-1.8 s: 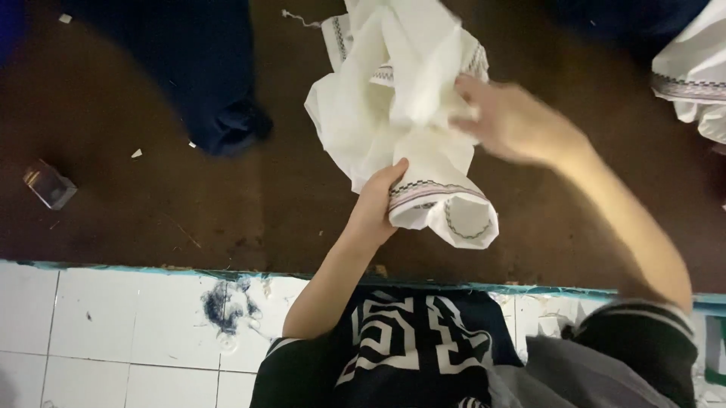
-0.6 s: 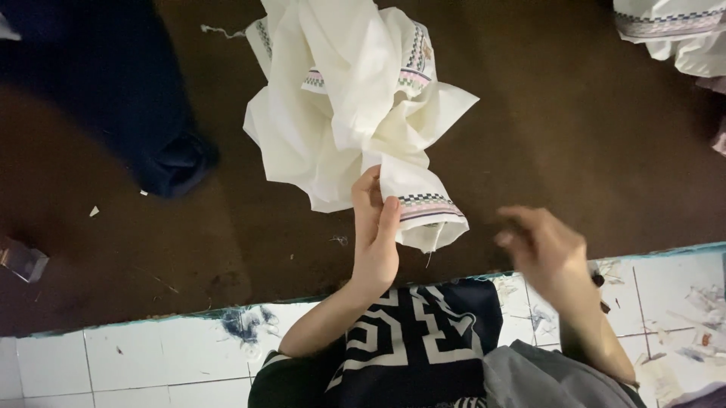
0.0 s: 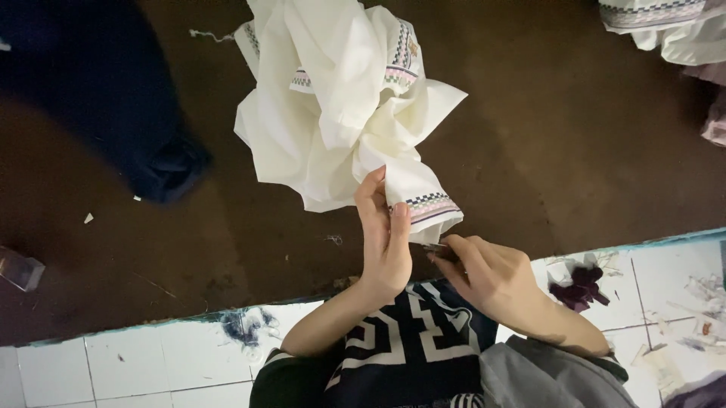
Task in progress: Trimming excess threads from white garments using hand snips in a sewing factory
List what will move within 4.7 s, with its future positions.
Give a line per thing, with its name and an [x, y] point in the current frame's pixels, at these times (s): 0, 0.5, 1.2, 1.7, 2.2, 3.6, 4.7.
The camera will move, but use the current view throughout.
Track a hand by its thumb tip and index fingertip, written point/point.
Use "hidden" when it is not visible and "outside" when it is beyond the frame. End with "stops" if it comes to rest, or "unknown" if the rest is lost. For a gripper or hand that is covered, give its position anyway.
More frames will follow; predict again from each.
white shirt with embroidered trim: [344, 108] [338, 106] [339, 106] [340, 111] [340, 115] [342, 116] [323, 128]
yellow thread snips: [442, 252] [457, 268] [445, 260] [470, 245] [513, 241] [473, 277] [520, 257]
left hand: [399, 206]/[385, 170] [397, 205]/[383, 170] [383, 191]/[374, 159] [407, 205]/[405, 171] [397, 204]/[401, 181] [375, 190]/[380, 173] [182, 234]/[188, 218]
right hand: [443, 258]/[446, 244] [436, 251]/[428, 244] [424, 247]/[428, 223] [443, 251]/[437, 254] [486, 258]/[492, 269] [447, 275]/[437, 271] [496, 260]/[483, 230]

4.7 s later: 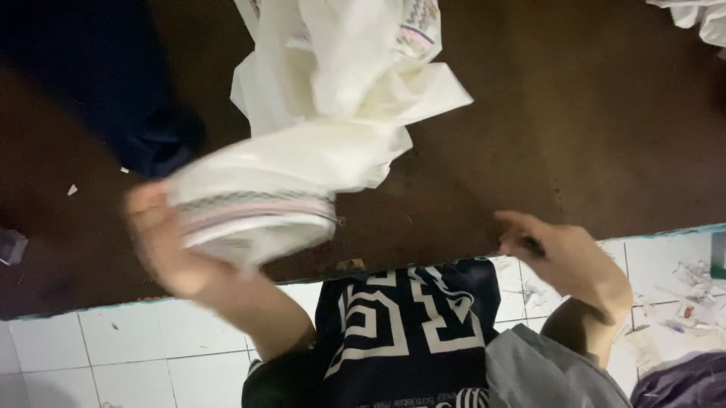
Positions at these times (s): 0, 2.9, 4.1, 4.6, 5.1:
white shirt with embroidered trim: [335, 102] [448, 68] [443, 70] [442, 79] [444, 79]
yellow thread snips: [531, 246] hidden [488, 207] [455, 213] [458, 216]
left hand: [171, 216]/[178, 198] [275, 231]/[236, 206] [381, 170]/[387, 157] [400, 184]/[416, 172] [397, 178]/[419, 178]
right hand: [505, 248]/[493, 216] outside [453, 205]/[471, 179] [430, 199]/[430, 186] [447, 196]/[445, 200]

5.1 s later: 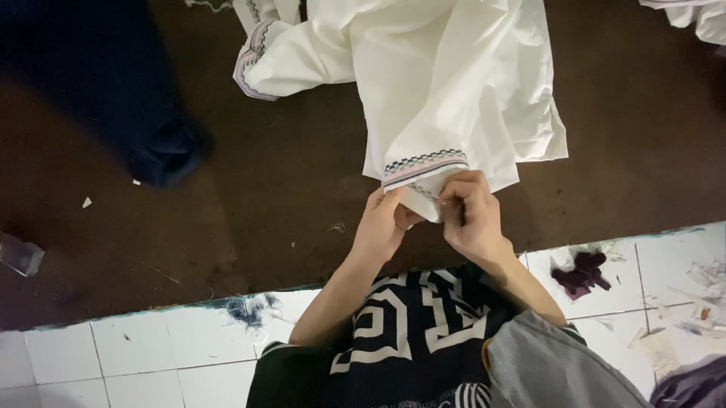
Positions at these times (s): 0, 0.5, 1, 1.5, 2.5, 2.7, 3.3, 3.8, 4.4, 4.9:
yellow thread snips: [458, 212] [474, 214] [493, 205] [572, 276] [501, 208] [522, 212] [512, 255] [501, 202] [476, 262] [486, 233]
left hand: [398, 177]/[420, 176] [391, 177]/[421, 169] [407, 188]/[426, 186] [386, 172]/[420, 155] [410, 184]/[424, 170] [408, 187]/[425, 179] [372, 164]/[405, 145] [390, 175]/[424, 161] [378, 171]/[398, 160] [431, 214]/[444, 208]
right hand: [447, 193]/[445, 197] [451, 203]/[450, 190] [471, 184]/[467, 192] [533, 281]/[526, 283] [480, 195]/[473, 187] [503, 198]/[496, 187] [503, 256]/[489, 241] [481, 192]/[464, 181] [457, 271]/[452, 255] [448, 229]/[453, 213]

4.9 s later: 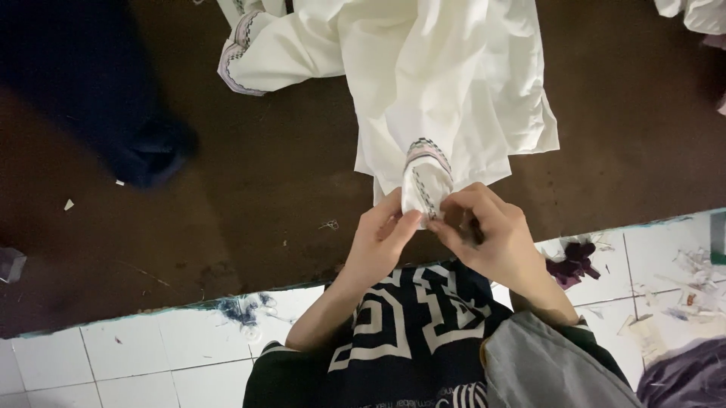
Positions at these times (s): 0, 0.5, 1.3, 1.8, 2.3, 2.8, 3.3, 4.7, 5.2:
white shirt with embroidered trim: [431, 82] [430, 82] [431, 82] [431, 82] [431, 82] [431, 84] [430, 84] [427, 99] [432, 106]
yellow thread snips: [474, 229] [466, 228] [485, 236] [463, 247] [484, 231] [465, 221] [452, 240] [529, 292] [443, 249]
left hand: [418, 211]/[432, 205] [435, 207]/[437, 214] [422, 194]/[419, 182] [420, 190]/[421, 184] [388, 178]/[395, 151] [397, 190]/[407, 172] [358, 166]/[369, 152] [472, 244]/[477, 241] [384, 184]/[380, 176]
right hand: [436, 225]/[440, 210] [441, 221]/[450, 225] [455, 216]/[446, 216] [443, 223]/[450, 238] [459, 213]/[452, 216] [443, 206]/[445, 203] [454, 241]/[454, 235] [514, 297]/[535, 298] [444, 250]/[432, 200]

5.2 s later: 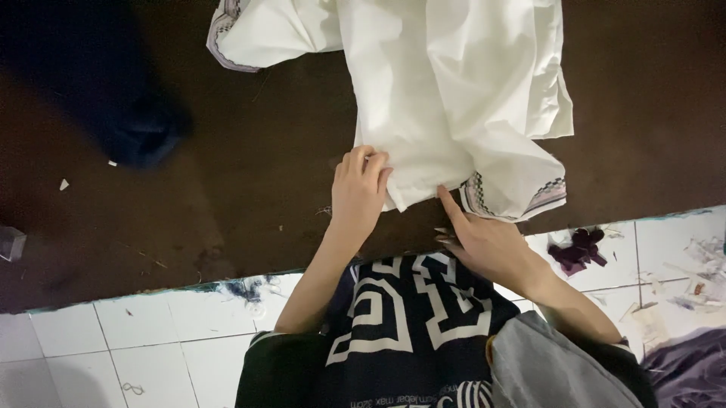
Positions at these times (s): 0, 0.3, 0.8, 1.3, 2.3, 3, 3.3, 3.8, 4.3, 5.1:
white shirt with embroidered trim: [442, 85] [442, 88] [442, 89] [444, 89] [444, 90] [443, 90] [445, 91] [446, 91] [454, 65] [452, 67]
yellow thread snips: [448, 238] [456, 248] [465, 251] [409, 185] [431, 184] [400, 189] [400, 188] [439, 157] [471, 287] hidden
left hand: [388, 169]/[384, 160] [375, 168]/[371, 170] [375, 167]/[375, 162] [375, 165]/[376, 165] [363, 177]/[361, 176] [373, 182]/[366, 165] [361, 176]/[361, 178] [391, 256]/[389, 258] [409, 225]/[420, 214] [271, 186]/[272, 190]
right hand: [450, 239]/[438, 187] [470, 253]/[443, 208] [465, 259]/[464, 239] [402, 192]/[409, 164] [415, 194]/[426, 172] [399, 204]/[405, 186] [398, 202]/[407, 190] [433, 171]/[442, 143] [471, 293]/[466, 272] [452, 282]/[441, 281]

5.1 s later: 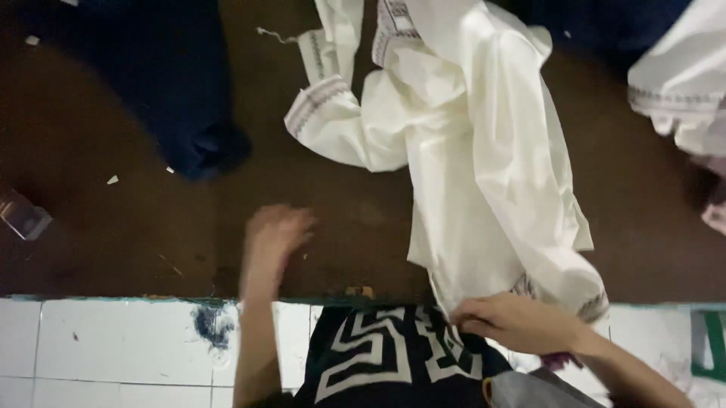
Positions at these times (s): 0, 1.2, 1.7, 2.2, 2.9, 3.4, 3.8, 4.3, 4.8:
white shirt with embroidered trim: [476, 153] [464, 207] [675, 73] [675, 73] [675, 73] [675, 73] [675, 73] [675, 73] hidden
yellow thread snips: hidden [446, 112] hidden hidden [491, 145] [493, 139] [441, 216] [460, 191] [397, 198]
white shirt with stitched cuff: [334, 40] [334, 40] [334, 40] [334, 40] [374, 49] [373, 117] [374, 103] [379, 122] [381, 126]
left hand: [308, 216]/[307, 220] [263, 239]/[258, 229] [249, 233]/[244, 225] [383, 245]/[363, 212] [411, 143]/[407, 140] [386, 186]/[375, 173] [375, 198]/[369, 201] [353, 191]/[355, 193] [362, 204]/[352, 191]
right hand: [461, 325]/[448, 326] [465, 129]/[476, 135] outside outside [485, 153]/[499, 145] [489, 145]/[502, 141] [435, 206]/[435, 198] [445, 200]/[454, 180] [389, 205]/[393, 186]

